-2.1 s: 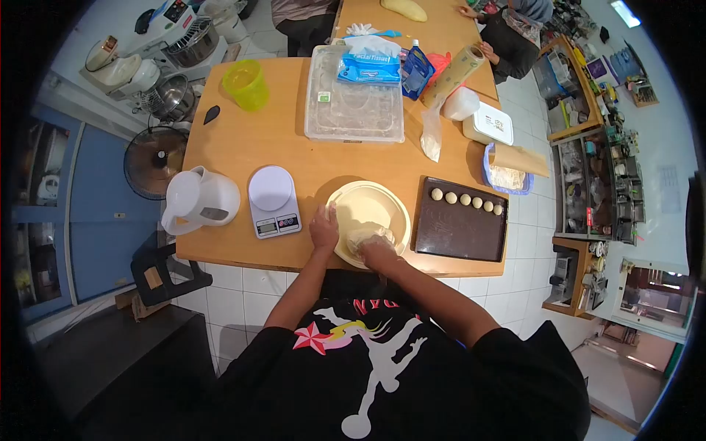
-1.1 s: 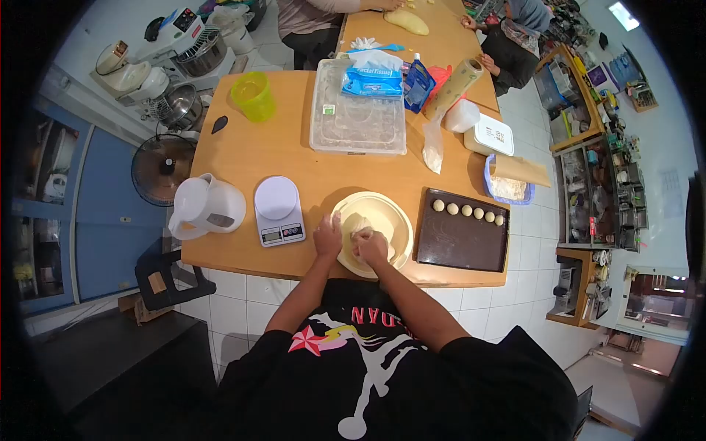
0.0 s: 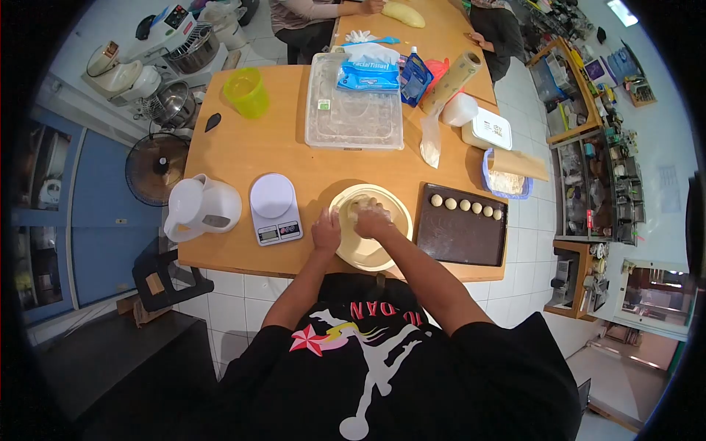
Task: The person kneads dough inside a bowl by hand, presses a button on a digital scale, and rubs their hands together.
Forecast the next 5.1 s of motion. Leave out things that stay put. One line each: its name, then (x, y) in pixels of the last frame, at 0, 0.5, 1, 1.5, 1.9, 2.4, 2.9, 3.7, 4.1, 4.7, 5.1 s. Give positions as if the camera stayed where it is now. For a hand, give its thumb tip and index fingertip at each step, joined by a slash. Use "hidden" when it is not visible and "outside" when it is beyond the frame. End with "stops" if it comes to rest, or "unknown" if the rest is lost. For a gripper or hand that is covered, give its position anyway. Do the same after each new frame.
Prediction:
large lump of pale dough: (367, 211) (362, 230) (355, 218) (378, 237) (373, 234) (369, 227) (374, 237) (364, 256) (361, 245) (364, 248) (368, 245)
right hand: (357, 223)/(358, 210) (363, 254)/(353, 240) (344, 222)/(348, 222) (363, 237)/(372, 231) (360, 235)/(365, 226) (357, 228)/(364, 219) (377, 217)/(379, 219) (375, 260)/(373, 259) (366, 245)/(364, 244) (371, 247)/(371, 248) (352, 232)/(354, 243)

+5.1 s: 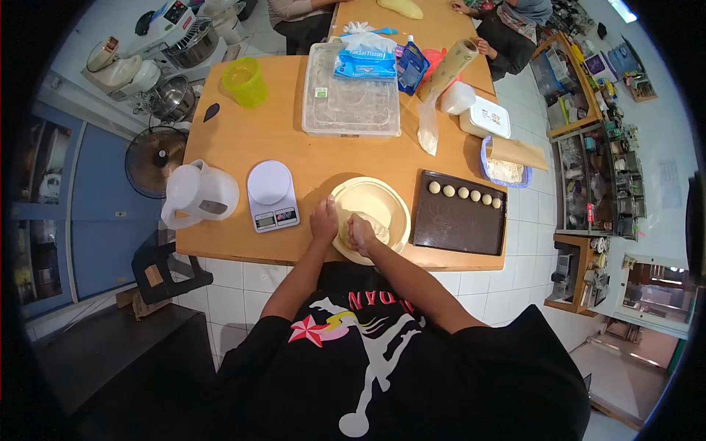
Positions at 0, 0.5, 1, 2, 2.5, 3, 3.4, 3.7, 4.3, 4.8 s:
large lump of pale dough: (365, 230) (366, 226) (354, 227) (357, 224) (359, 227) (362, 223) (364, 219) (364, 222) (362, 213) (366, 236)
right hand: (348, 218)/(350, 229) (343, 206)/(337, 216) (350, 200)/(342, 212) (380, 206)/(374, 218) (362, 228)/(370, 232) (347, 247)/(356, 249) (348, 227)/(351, 242) (347, 239)/(347, 244) (346, 215)/(356, 204) (369, 252)/(375, 247)

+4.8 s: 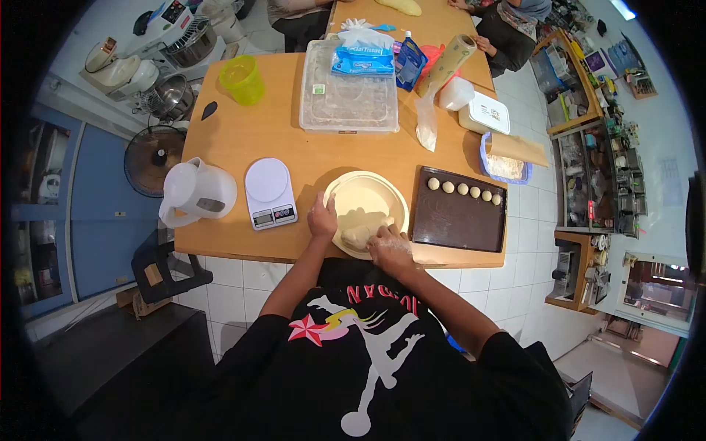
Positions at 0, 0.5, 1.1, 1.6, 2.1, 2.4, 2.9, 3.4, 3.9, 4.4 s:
large lump of pale dough: (364, 233) (362, 227) (361, 227) (359, 228) (354, 229) (351, 225) (351, 224) (347, 213) (370, 232) (381, 234)
right hand: (367, 249)/(373, 244) (361, 236)/(363, 233) (364, 233)/(362, 228) (372, 215)/(381, 218) (370, 241)/(371, 234) (363, 236)/(365, 231) (358, 239)/(361, 238) (334, 211)/(338, 211) (366, 239)/(367, 232) (384, 236)/(386, 232)

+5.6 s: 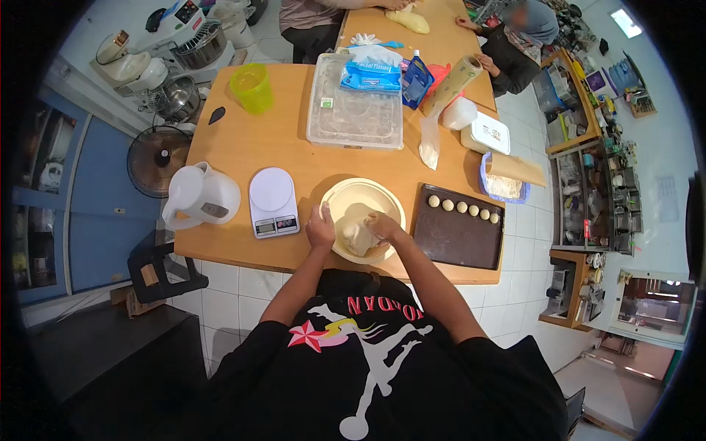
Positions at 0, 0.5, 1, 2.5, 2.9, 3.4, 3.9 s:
large lump of pale dough: (360, 235) (351, 231) (371, 220) (353, 220) (353, 226) (355, 225) (361, 243)
right hand: (365, 221)/(373, 212) (344, 242)/(359, 220) (380, 212)/(385, 212) (346, 223)/(349, 211) (346, 229)/(352, 223) (345, 211)/(352, 214) (360, 218)/(365, 229)

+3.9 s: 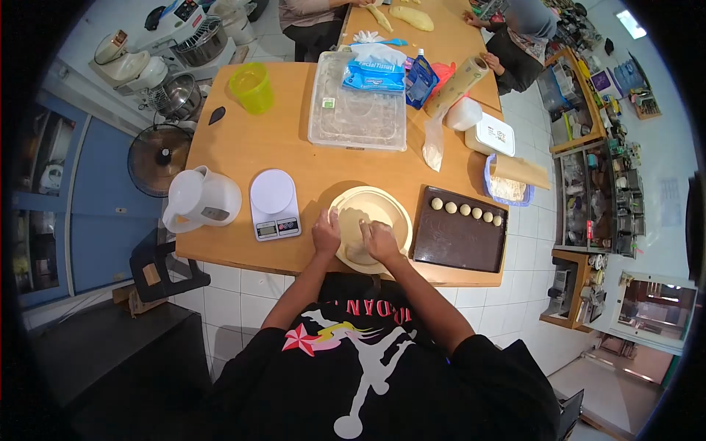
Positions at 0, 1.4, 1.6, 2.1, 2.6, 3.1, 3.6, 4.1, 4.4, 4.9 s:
large lump of pale dough: (363, 247) (362, 244) (364, 241) (365, 236) (363, 224) (364, 230) (355, 234) stops
right hand: (362, 222)/(367, 233) (370, 223)/(373, 228) (368, 238)/(379, 226) (368, 244)/(378, 219) (368, 229)/(370, 215) (376, 236)/(375, 230) (351, 250)/(352, 245) (346, 249)/(347, 244) (346, 251)/(347, 260) (347, 249)/(354, 249)

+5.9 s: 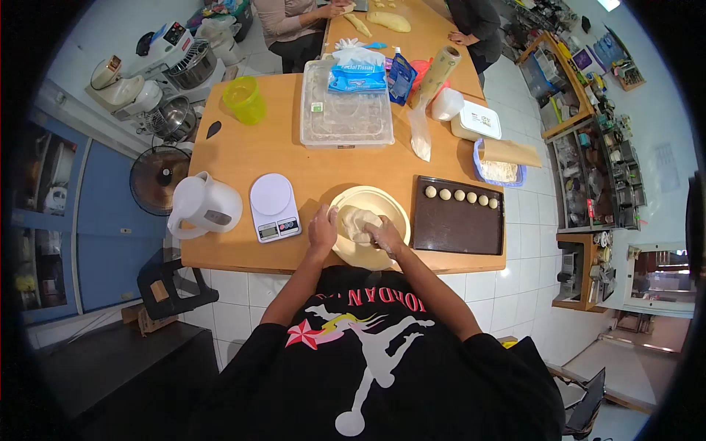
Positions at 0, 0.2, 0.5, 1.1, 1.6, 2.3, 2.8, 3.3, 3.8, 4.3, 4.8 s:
large lump of pale dough: (359, 225) (361, 228) (373, 221) (357, 216) (353, 227) (368, 225) (352, 211) (370, 212) (360, 213) (360, 227) (369, 228)
left hand: (335, 209)/(329, 211) (332, 209)/(325, 211) (325, 207)/(316, 208) (350, 196)/(345, 197) (329, 187)/(330, 195) (354, 192)/(379, 193) (334, 189)/(355, 187) (371, 208)/(357, 184) (343, 192)/(352, 196) (332, 186)/(346, 192) (352, 197)/(374, 195)
right hand: (364, 228)/(373, 221) (368, 231)/(373, 221) (381, 227)/(382, 212) (354, 219)/(363, 206) (364, 242)/(363, 228) (387, 191)/(379, 188) (358, 218)/(370, 199) (368, 225)/(384, 200) (369, 199)/(373, 195) (379, 194)/(353, 202) (383, 186)/(388, 186)

